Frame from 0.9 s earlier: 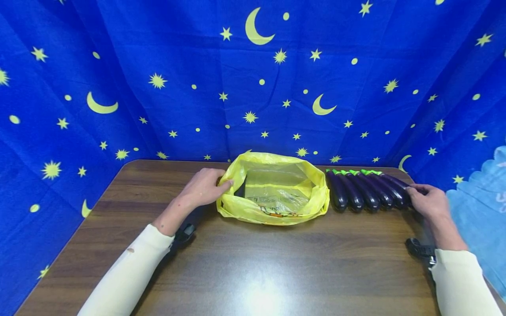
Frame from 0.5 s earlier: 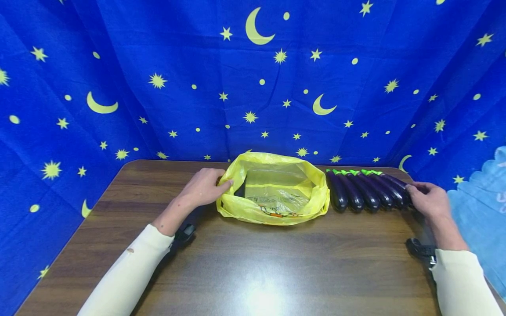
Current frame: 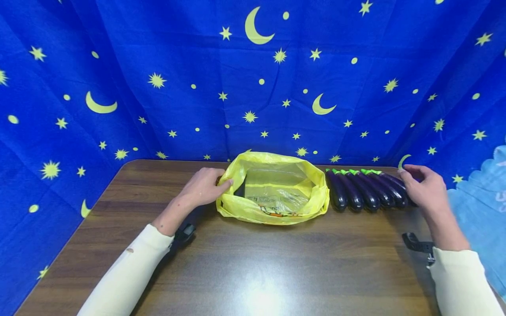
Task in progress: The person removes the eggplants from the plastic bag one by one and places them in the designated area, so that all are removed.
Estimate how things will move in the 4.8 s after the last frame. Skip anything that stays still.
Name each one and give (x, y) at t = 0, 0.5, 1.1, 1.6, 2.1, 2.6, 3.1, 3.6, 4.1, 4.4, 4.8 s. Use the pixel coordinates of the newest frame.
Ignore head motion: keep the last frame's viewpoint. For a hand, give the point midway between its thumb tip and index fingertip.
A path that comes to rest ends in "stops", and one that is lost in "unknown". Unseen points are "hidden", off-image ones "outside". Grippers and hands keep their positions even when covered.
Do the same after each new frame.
dark purple eggplant with green stem: (240, 189) (240, 189) (240, 189) (240, 189) (240, 189) (240, 189) (244, 185) (251, 183) (259, 182) (261, 182) (265, 181)
right hand: (403, 170) (367, 164) (312, 177) (276, 184) (251, 187) (235, 191) (237, 189) (249, 192) (259, 190) (261, 188) (266, 186)

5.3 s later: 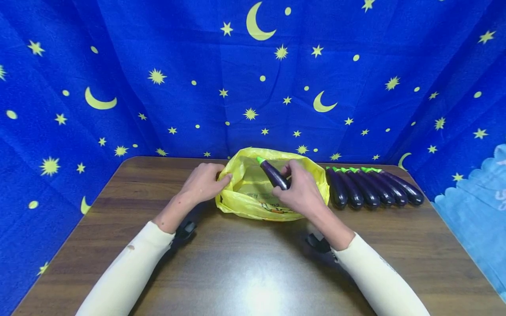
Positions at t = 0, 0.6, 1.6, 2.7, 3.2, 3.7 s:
dark purple eggplant with green stem: (275, 176) (289, 188) (324, 208) (346, 229) (349, 232) (351, 233)
right hand: (276, 183) (292, 191) (326, 208) (345, 228) (349, 231) (350, 230)

